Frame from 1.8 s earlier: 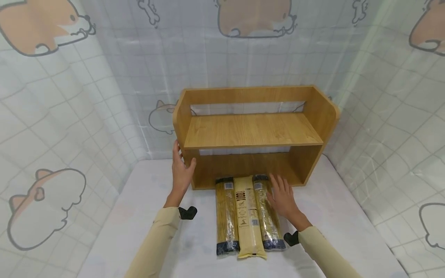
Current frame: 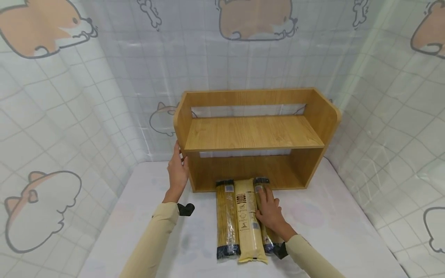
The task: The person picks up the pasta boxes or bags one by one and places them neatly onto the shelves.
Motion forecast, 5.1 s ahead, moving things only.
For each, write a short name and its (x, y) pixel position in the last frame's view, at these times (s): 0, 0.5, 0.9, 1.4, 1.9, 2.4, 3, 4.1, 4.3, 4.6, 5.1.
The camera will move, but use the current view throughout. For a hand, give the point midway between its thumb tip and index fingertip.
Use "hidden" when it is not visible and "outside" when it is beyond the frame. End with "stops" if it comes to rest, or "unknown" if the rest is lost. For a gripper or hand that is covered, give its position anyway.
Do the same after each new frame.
clear spaghetti bag with dark blue ends: (269, 217) (268, 217) (271, 214) (273, 204) (272, 198) (281, 176) (298, 138) (307, 127) (305, 127) (306, 130) (307, 132)
right hand: (253, 201) (254, 201) (256, 199) (258, 200) (257, 197) (266, 177) (286, 139) (298, 116) stops

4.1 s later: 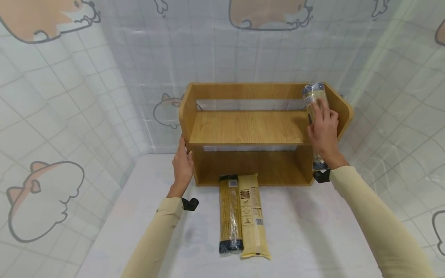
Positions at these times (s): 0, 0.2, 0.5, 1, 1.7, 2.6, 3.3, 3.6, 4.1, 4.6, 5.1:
clear spaghetti bag with dark blue ends: (318, 124) (317, 124) (318, 127) (318, 129) (317, 133) stops
right hand: (309, 112) (307, 112) (307, 112) (305, 113) (293, 109) (256, 142) (248, 164) (249, 171) (247, 189) (243, 191) (238, 196)

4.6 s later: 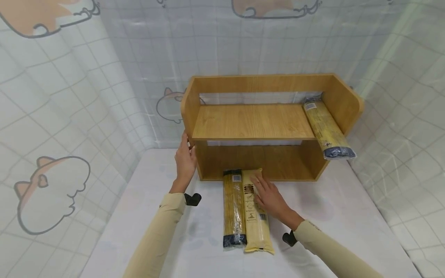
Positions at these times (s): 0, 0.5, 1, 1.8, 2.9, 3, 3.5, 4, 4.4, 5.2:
pale yellow pasta bag: (256, 211) (256, 211) (257, 211) (256, 211) (256, 210) (256, 211) (261, 208) (260, 202) (260, 194) (279, 154)
right hand: (247, 188) (242, 192) (241, 195) (240, 196) (241, 198) (243, 199) (247, 199) (247, 201) (248, 199) (270, 162)

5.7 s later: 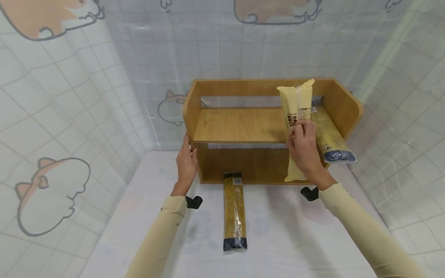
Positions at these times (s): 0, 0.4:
pale yellow pasta bag: (298, 131) (305, 124)
right hand: (287, 135) (294, 124)

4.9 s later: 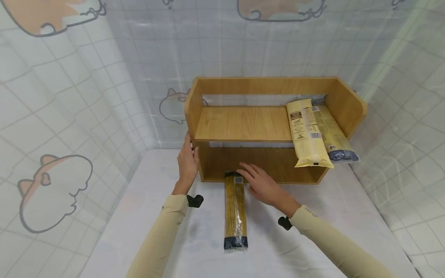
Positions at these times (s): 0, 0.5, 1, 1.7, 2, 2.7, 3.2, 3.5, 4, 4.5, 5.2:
clear spaghetti bag with dark blue ends: (235, 210) (235, 210) (235, 210) (234, 211) (235, 210) (234, 211) (237, 211) (241, 210) (249, 206) (246, 196) (242, 180)
right hand: (238, 179) (233, 188) (225, 196) (220, 200) (217, 203) (218, 203) (222, 202) (224, 200) (231, 198) (230, 196) (229, 187)

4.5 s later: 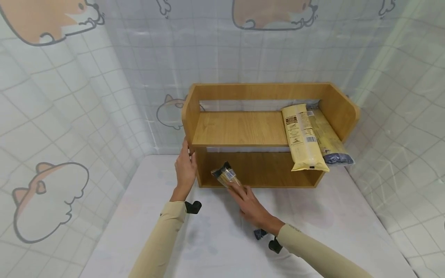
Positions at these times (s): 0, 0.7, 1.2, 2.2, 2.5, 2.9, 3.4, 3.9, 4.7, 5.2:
clear spaghetti bag with dark blue ends: (244, 200) (240, 184) (248, 161) (268, 130) (276, 127) (280, 129) (279, 132) (280, 135) (277, 138) (277, 139)
right hand: (228, 200) (228, 191) (235, 169) (255, 130) (263, 123) (268, 120) (266, 122) (269, 123) (266, 124) (268, 127)

